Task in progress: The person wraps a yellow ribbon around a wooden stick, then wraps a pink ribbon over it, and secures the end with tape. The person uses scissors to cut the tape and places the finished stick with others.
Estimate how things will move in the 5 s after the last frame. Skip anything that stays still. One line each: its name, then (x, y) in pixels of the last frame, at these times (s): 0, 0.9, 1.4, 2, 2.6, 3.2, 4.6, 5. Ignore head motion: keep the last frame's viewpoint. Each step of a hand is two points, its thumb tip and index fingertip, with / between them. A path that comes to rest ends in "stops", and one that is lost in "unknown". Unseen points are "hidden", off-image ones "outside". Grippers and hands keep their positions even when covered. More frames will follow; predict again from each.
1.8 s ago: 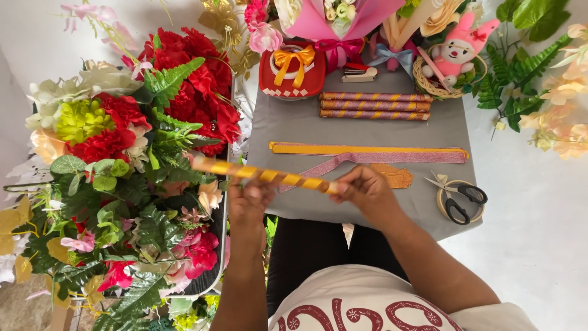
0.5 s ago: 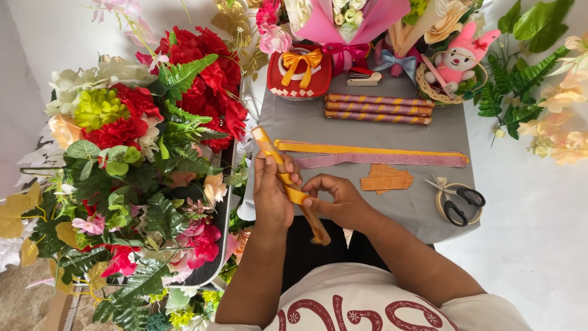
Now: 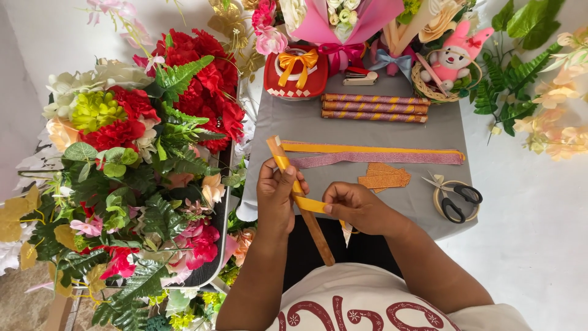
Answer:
wooden stick: (301, 200) (315, 225) (312, 227) (314, 227) (317, 228) (320, 229) (335, 193) (335, 198)
yellow ribbon: (307, 202) (321, 226) (320, 229) (321, 230) (322, 226) (323, 225) (333, 190) (335, 192)
left hand: (290, 166)/(287, 161) (310, 196)/(305, 176) (297, 193)/(302, 180) (317, 209)/(307, 177) (319, 224)/(313, 183) (326, 229)/(320, 188) (343, 211)/(338, 197) (335, 198)/(344, 200)
right hand: (325, 208)/(327, 211) (342, 237)/(345, 237) (342, 238)/(345, 237) (344, 233)/(346, 234) (337, 223)/(339, 231) (330, 224)/(335, 231) (340, 211)/(346, 209) (340, 214)/(347, 213)

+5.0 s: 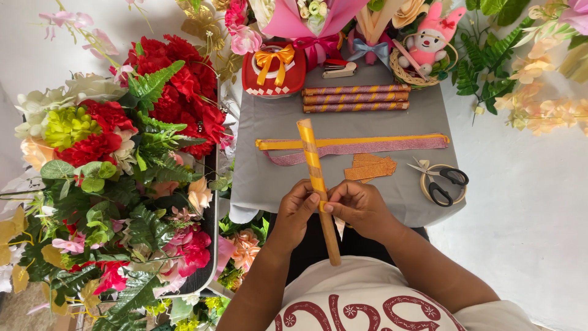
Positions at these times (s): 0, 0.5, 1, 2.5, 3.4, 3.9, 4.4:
wooden stick: (319, 191) (318, 197) (317, 193) (331, 164) (330, 147) (350, 146) (346, 132)
yellow ribbon: (318, 186) (314, 188) (316, 191) (331, 164) (330, 149) (348, 150) (346, 134)
left hand: (317, 192)/(327, 193) (324, 196)/(323, 189) (310, 193)/(296, 167) (335, 197)/(326, 179) (325, 195)/(320, 180) (333, 197)/(331, 188) (333, 195)/(333, 183)
right hand: (326, 207)/(333, 205) (323, 211)/(328, 208) (322, 207)/(331, 199) (338, 188)/(342, 189) (331, 192)/(335, 187) (332, 188)/(329, 177) (338, 183)/(336, 166)

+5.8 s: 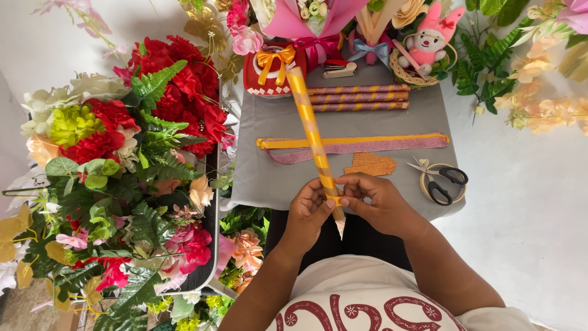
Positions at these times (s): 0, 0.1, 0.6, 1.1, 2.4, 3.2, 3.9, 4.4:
wooden stick: (317, 145) (315, 147) (315, 148) (296, 147) (200, 158) (190, 193) (208, 162) (300, 199)
yellow ribbon: (317, 145) (315, 147) (315, 148) (296, 147) (200, 158) (190, 193) (208, 162) (300, 199)
small piece of tape: hidden hidden hidden hidden (291, 101) (293, 199) hidden hidden
left hand: (335, 199)/(333, 178) (333, 198)/(332, 178) (332, 195)/(326, 170) (320, 195)/(319, 168) (265, 181)/(236, 153) (285, 202)/(250, 168) (287, 199)/(258, 164) (296, 228)/(290, 197)
right hand: (343, 201)/(334, 181) (341, 198)/(334, 182) (342, 203)/(336, 188) (333, 199)/(333, 185) (291, 101)/(293, 100) (293, 195)/(298, 179) (293, 189)/(295, 191) (292, 208)/(290, 193)

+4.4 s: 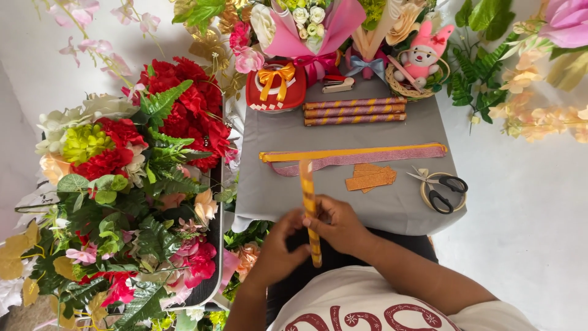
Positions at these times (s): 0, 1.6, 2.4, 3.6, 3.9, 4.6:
wooden stick: (311, 213) (316, 229) (328, 204) (283, 172) (282, 173) (273, 226)
yellow ribbon: (311, 213) (316, 229) (323, 207) hidden hidden (273, 226)
pink glitter ribbon: (356, 158) hidden (351, 213) (331, 201) (335, 205) (345, 229)
small piece of tape: hidden hidden hidden (287, 104) (287, 111) (301, 188)
left hand: (308, 242)/(301, 211) (317, 200)/(322, 188) (322, 210)/(338, 203) (281, 175)/(291, 175) (281, 176)/(290, 175) (302, 191)/(302, 189)

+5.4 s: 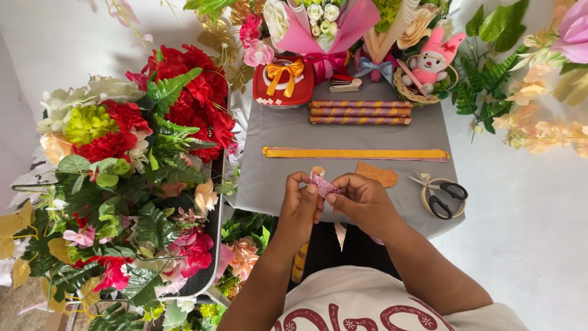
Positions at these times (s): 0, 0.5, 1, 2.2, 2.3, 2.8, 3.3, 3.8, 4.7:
wooden stick: (306, 225) (317, 229) (320, 230) (316, 214) (316, 213) (327, 223) (327, 209) (324, 214) (331, 202)
yellow ribbon: (303, 244) (317, 229) (320, 230) (316, 214) (316, 213) (327, 223) (327, 209) (324, 214) (331, 202)
pink glitter ribbon: (345, 204) (344, 208) (341, 211) (331, 200) (330, 199) (333, 194) (331, 192) (326, 196) (335, 190)
left hand: (312, 188)/(311, 184) (317, 196)/(317, 184) (328, 208)/(314, 189) (323, 216)/(314, 212) (324, 215)/(314, 212) (327, 217)/(336, 211) (329, 218)/(331, 212) (334, 224)/(325, 213) (331, 222)/(327, 206)
right hand: (324, 197)/(325, 191) (332, 196)/(332, 196) (329, 200)/(332, 198) (330, 202)/(331, 186) (331, 203)/(333, 185) (330, 201)/(328, 189) (334, 197)/(334, 181) (330, 200)/(328, 193) (326, 200)/(326, 191)

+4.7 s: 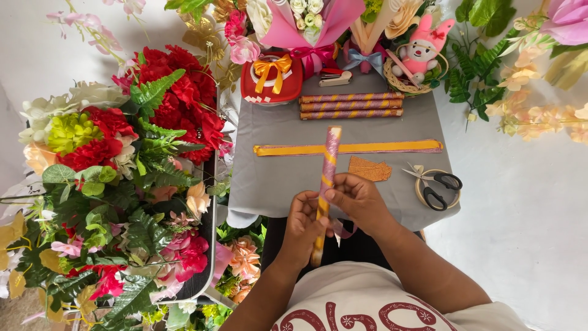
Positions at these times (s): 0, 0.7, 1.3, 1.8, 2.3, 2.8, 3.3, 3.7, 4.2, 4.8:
wooden stick: (324, 196) (329, 189) (325, 184) (326, 178) (322, 177) (317, 177) (328, 162) (323, 165) (323, 158) (314, 159)
yellow ribbon: (324, 196) (329, 189) (325, 184) (326, 178) (322, 177) (317, 177) (328, 162) (323, 165) (323, 158) (314, 159)
pink glitter ribbon: (328, 184) (329, 182) (326, 182) (326, 174) (322, 174) (317, 174) (328, 162) (323, 163) (323, 158) (314, 159)
left hand: (325, 216)/(321, 200) (324, 214)/(336, 207) (323, 217)/(322, 206) (335, 224)/(322, 201) (322, 217)/(328, 200) (322, 214)/(316, 197) (330, 220)/(317, 207) (324, 215)/(318, 201) (330, 215)/(319, 193) (329, 215)/(322, 195)
right hand: (319, 194)/(318, 185) (327, 192)/(323, 186) (328, 195)/(326, 178) (326, 193)/(326, 181) (323, 198)/(320, 187) (320, 205)/(317, 188) (323, 196)/(321, 186) (323, 198)/(320, 185) (322, 198)/(321, 181) (320, 206)/(318, 190)

